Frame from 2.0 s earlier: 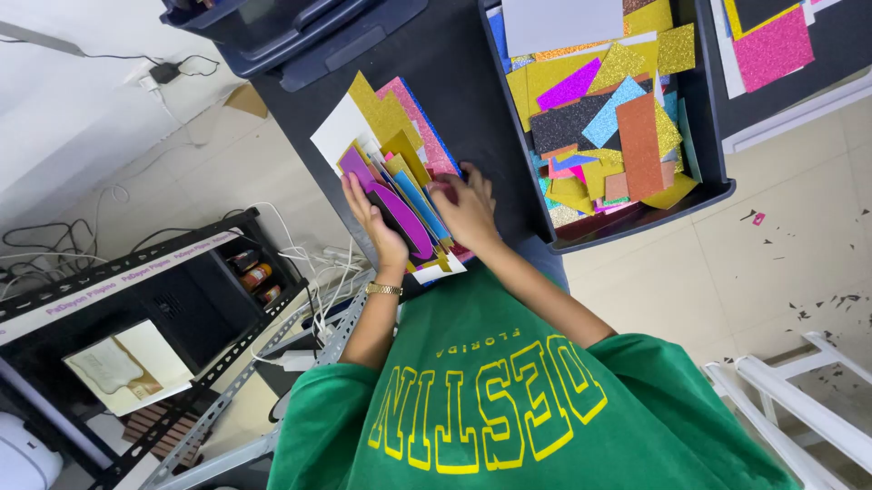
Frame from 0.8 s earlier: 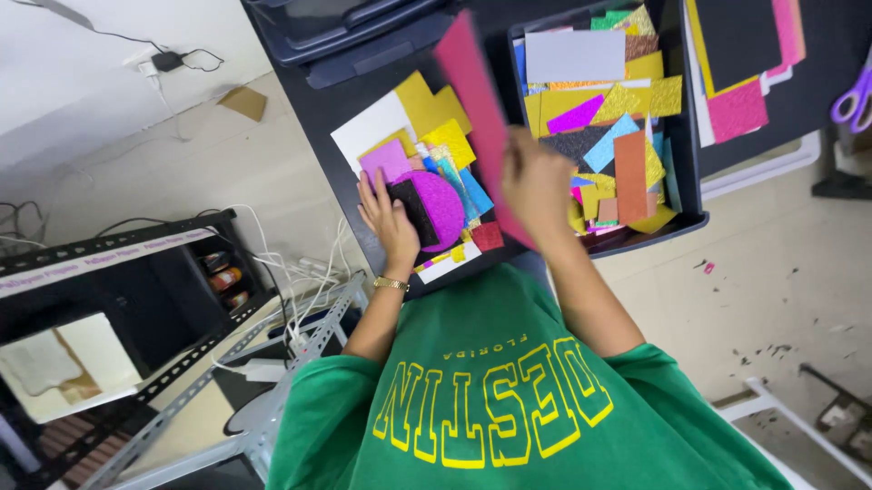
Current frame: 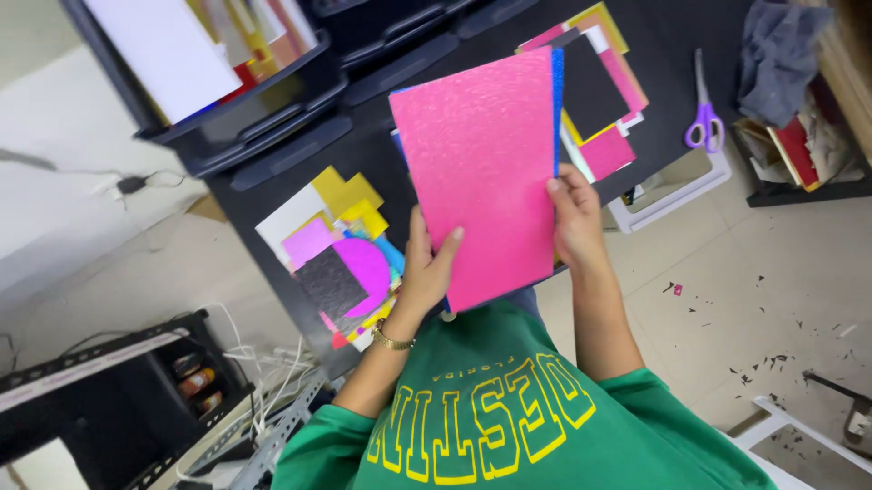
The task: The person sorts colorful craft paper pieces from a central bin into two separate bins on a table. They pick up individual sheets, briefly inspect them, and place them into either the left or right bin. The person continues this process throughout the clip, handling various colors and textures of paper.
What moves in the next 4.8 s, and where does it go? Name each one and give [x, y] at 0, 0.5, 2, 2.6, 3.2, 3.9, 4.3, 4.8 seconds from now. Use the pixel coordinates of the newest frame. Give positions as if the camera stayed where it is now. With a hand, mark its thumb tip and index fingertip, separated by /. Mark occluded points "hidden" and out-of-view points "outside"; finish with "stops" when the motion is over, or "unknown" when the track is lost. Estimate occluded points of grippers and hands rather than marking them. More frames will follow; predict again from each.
large pink glitter sheet with blue sheet behind: [484, 177] [693, 123] outside outside outside [655, 65] [655, 102] [708, 76]
paper stack topped with plain black sheet: [593, 88] [593, 88] [593, 88] [593, 88] [588, 89] [602, 78] [597, 79] [625, 72]
left hand: [460, 230]/[441, 195] [644, 132]/[652, 110] [581, 84]/[553, 63] [589, 70]/[556, 22] [577, 64]/[569, 15] [591, 62]/[584, 14] [597, 63]/outside [594, 58]/[581, 41]
right hand: [550, 179]/[546, 171] [697, 122]/[707, 119] [698, 14]/outside [717, 29]/[779, 9] [756, 36]/[819, 26] [645, 64]/[634, 49] [626, 81]/[624, 56] [718, 86]/[720, 44]

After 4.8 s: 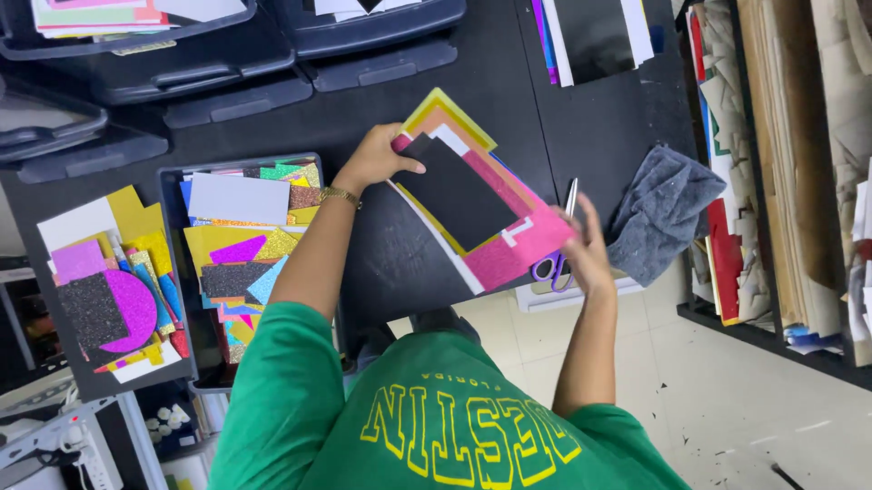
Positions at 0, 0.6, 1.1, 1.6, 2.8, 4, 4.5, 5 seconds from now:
large pink glitter sheet with blue sheet behind: [534, 234] [538, 236] [540, 237] [507, 252] [473, 267] stops
paper stack topped with plain black sheet: [463, 195] [473, 179] [471, 188] [450, 196] [424, 198] stops
dark plastic bin of paper scraps: [245, 269] [245, 269] [245, 269] [245, 269] [246, 264] [261, 261] stops
rust-orange paper strip: [293, 308] [293, 308] [293, 308] [293, 308] [293, 308] [247, 306] [180, 361] [180, 361]
left hand: [426, 171]/[420, 148] [421, 157]/[423, 132] [419, 164]/[420, 128] [416, 150]/[440, 117] [161, 367]/[154, 333] [77, 323]/[23, 296] [92, 347]/outside [114, 334]/[33, 302]
right hand: [558, 241]/[580, 196] [519, 223]/[527, 216] [481, 270]/[493, 257] [453, 279]/[456, 280] [255, 275]/[248, 230] [243, 327]/[240, 287] unknown

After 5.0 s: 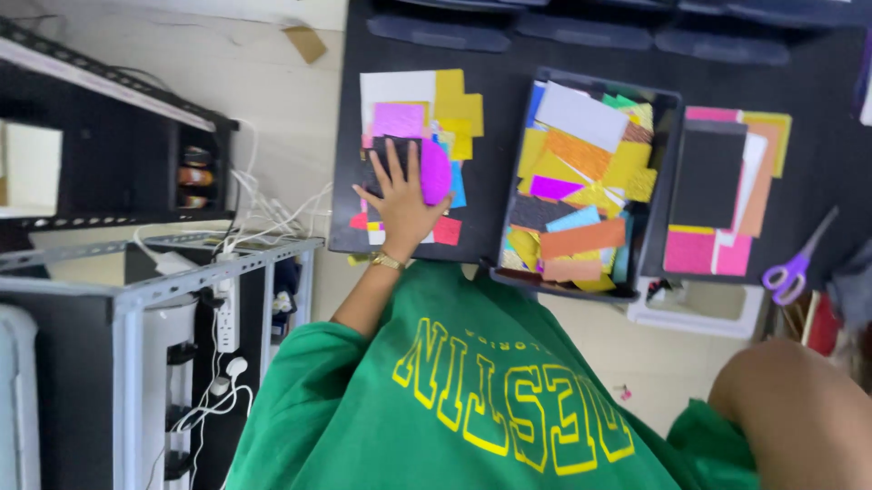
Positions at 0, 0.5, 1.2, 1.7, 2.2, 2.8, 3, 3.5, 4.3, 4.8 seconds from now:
rust-orange paper strip: [582, 238] [574, 242] [603, 218] [531, 260] [514, 215] [555, 196] [560, 190] [588, 173] [508, 197] [534, 188]
black glitter strip: [537, 214] [537, 214] [537, 214] [537, 214] [580, 182] [585, 185] [580, 190] [557, 212] [468, 201] [500, 200]
small light blue glitter piece: [574, 220] [574, 220] [579, 216] [582, 213] [641, 201] [640, 216] [638, 218] [592, 230] [488, 220] [515, 223]
small peach paper piece: [571, 269] [571, 269] [571, 269] [571, 269] [571, 269] [571, 269] [571, 269] [568, 270] [563, 272] [598, 237]
left hand: [448, 200]/[414, 145] [544, 254]/[568, 208] [620, 222]/[619, 188] [536, 252]/[549, 244] [520, 210]/[525, 200] [583, 224]/[583, 206] [588, 207]/[595, 194] [570, 195]/[597, 199] [492, 196]/[510, 178] [509, 193]/[539, 185]
right hand: [740, 190]/[792, 129] [578, 256]/[581, 202] [587, 238]/[602, 221] [592, 232]/[604, 206] [625, 217]/[638, 200] [624, 225]/[639, 217] [620, 228]/[638, 219] [624, 225]/[625, 245] [579, 280]/[581, 262] [596, 246]/[617, 217]

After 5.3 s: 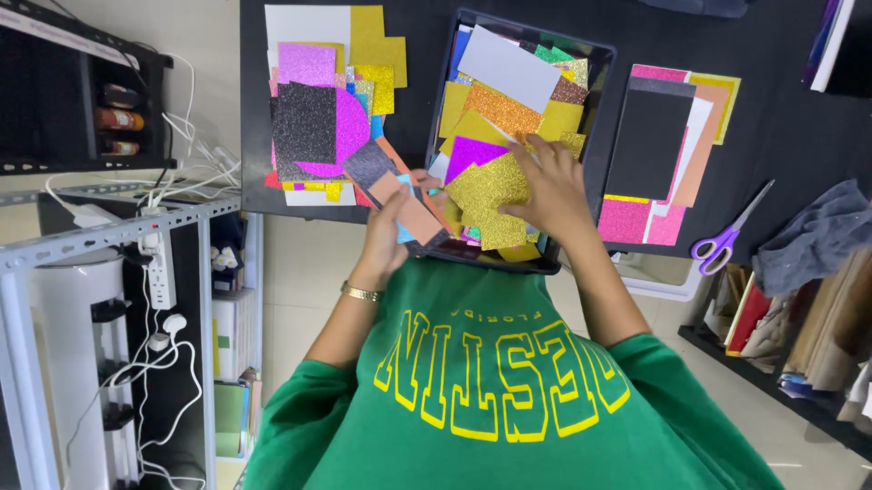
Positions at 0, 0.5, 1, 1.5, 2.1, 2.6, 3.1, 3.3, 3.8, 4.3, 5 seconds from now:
rust-orange paper strip: [405, 174] [398, 162] [426, 151] [450, 142] [443, 152] [437, 161] [430, 168] [402, 183] [349, 132] [286, 69] hidden
black glitter strip: [381, 180] [373, 169] [448, 160] [428, 151] [445, 152] [461, 153] [455, 155] [426, 165] [364, 113] [307, 65] [294, 61]
small light blue glitter piece: [405, 225] [398, 217] [429, 219] [455, 220] hidden hidden hidden hidden hidden hidden hidden
small peach paper piece: [406, 208] [401, 200] [438, 211] [469, 220] hidden hidden hidden hidden hidden hidden hidden
long gold glitter strip: [493, 197] [503, 182] [508, 178] [545, 168] [496, 196] [465, 218] [457, 175] [428, 189] [370, 135] [301, 79] hidden
short gold glitter rectangle: hidden hidden [463, 191] [462, 181] [482, 186] [504, 191] [463, 223] [448, 230] [382, 180] [305, 122] [290, 119]
left hand: [407, 187]/[422, 171] [400, 178]/[415, 161] [507, 193]/[478, 193] [457, 187]/[469, 187] [476, 207]/[499, 207] [468, 192]/[487, 191] [466, 207]/[478, 200] [447, 218]/[451, 200] [388, 187]/[373, 156] [307, 127]/[283, 98] [391, 178]/[373, 122]
right hand: [502, 213]/[511, 148] [519, 192]/[524, 171] [518, 183]/[526, 170] [558, 176]/[568, 168] [504, 198]/[517, 191] [497, 224]/[532, 189] [477, 249]/[493, 196] [471, 233]/[490, 213] [407, 212]/[415, 191] [508, 203]/[515, 191] [475, 185]/[506, 151]

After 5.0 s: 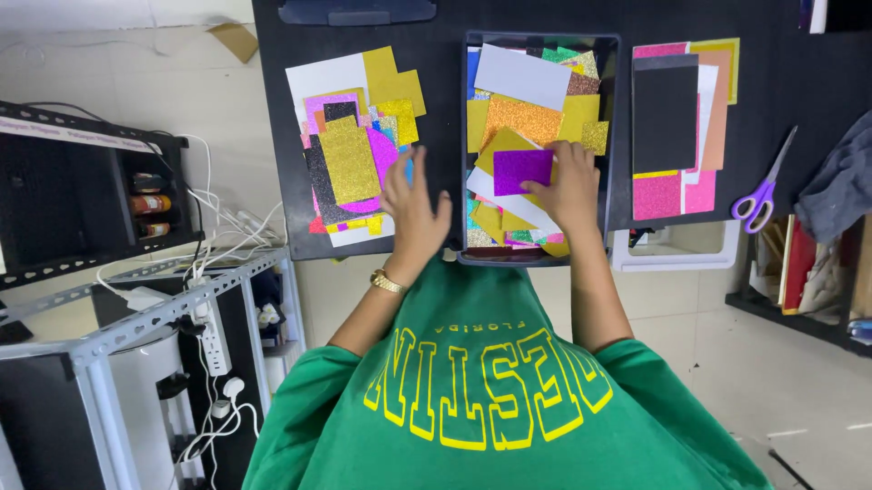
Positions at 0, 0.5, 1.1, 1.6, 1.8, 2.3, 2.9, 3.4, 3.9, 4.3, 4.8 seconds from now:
purple glitter square: [522, 171] [598, 155] hidden hidden hidden [502, 196] [516, 195] stops
white paper sheet: [511, 201] [548, 176] [568, 184] [522, 184] [478, 164] [371, 230] [484, 202] outside hidden hidden hidden
mustard gold rectangular sheet: hidden hidden hidden hidden [512, 162] [436, 141] [639, 124] [664, 154] [691, 174] [585, 160] [404, 181]
mustard gold rectangular sheet: [510, 150] hidden hidden [544, 258] [540, 226] [546, 181] [548, 172] [548, 172] [548, 172] [546, 167] [543, 162]
left hand: [446, 199]/[423, 149] [529, 194]/[537, 181] [500, 204]/[532, 217] [485, 200]/[469, 166] [443, 180]/[437, 160] [410, 199]/[436, 201] [441, 175]/[439, 175] outside unknown
right hand: [522, 190]/[547, 151] [578, 162]/[589, 151] [610, 186]/[574, 163] [548, 217]/[565, 178] [553, 207]/[580, 183] [474, 197]/[497, 147] [647, 145]/[652, 138] [682, 168]/[681, 165] [708, 185]/[708, 177] [606, 159]/[604, 153] [538, 196]/[572, 133]

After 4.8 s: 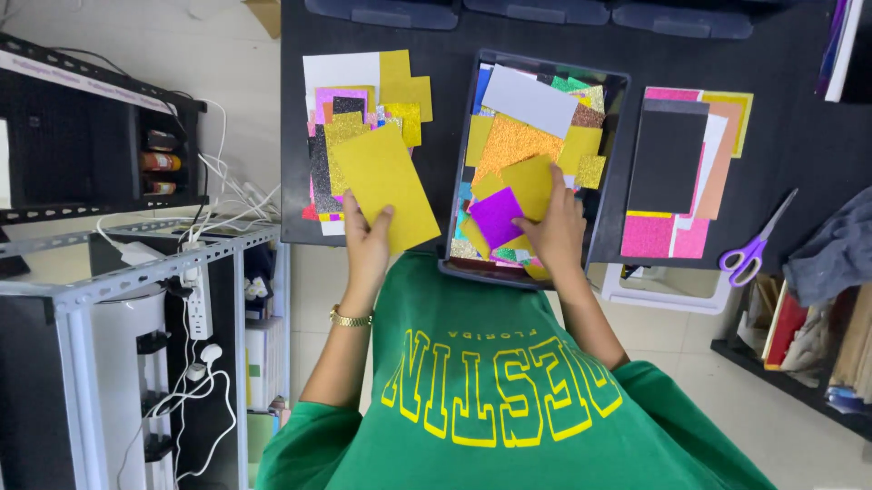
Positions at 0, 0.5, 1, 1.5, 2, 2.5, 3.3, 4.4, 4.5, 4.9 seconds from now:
purple glitter square: [499, 218] [531, 199] [421, 220] [424, 262] [427, 219] [431, 196] [409, 196] hidden hidden hidden
mustard gold rectangular sheet: [386, 188] [425, 194] [427, 180] [433, 216] [427, 172] [423, 165] [401, 184] [338, 113] stops
mustard gold rectangular sheet: [529, 188] [538, 231] [430, 265] [425, 297] [436, 260] [428, 235] [409, 237] hidden hidden hidden
narrow gold paper piece: hidden hidden [503, 205] [501, 200] [482, 201] [396, 196] [372, 195] [318, 122] stops
orange glitter square: [515, 144] [515, 144] [515, 144] [515, 144] [515, 144] [515, 144] [480, 185] [346, 161] stops
left hand: [390, 207]/[362, 178] [415, 208]/[406, 177] [423, 239]/[411, 203] [415, 285]/[411, 241] [415, 236]/[412, 204] [406, 225]/[392, 197] [377, 225]/[358, 194] [334, 173]/[306, 137] [335, 174]/[309, 138] [340, 174]/[301, 134]
right hand: [516, 221]/[556, 166] [543, 211]/[550, 188] [467, 221]/[487, 187] [495, 227]/[529, 199] [489, 226]/[509, 203] [435, 226]/[441, 203] [477, 224]/[462, 216] [562, 211]/[573, 196] [520, 202]/[556, 173] [505, 188]/[521, 161]

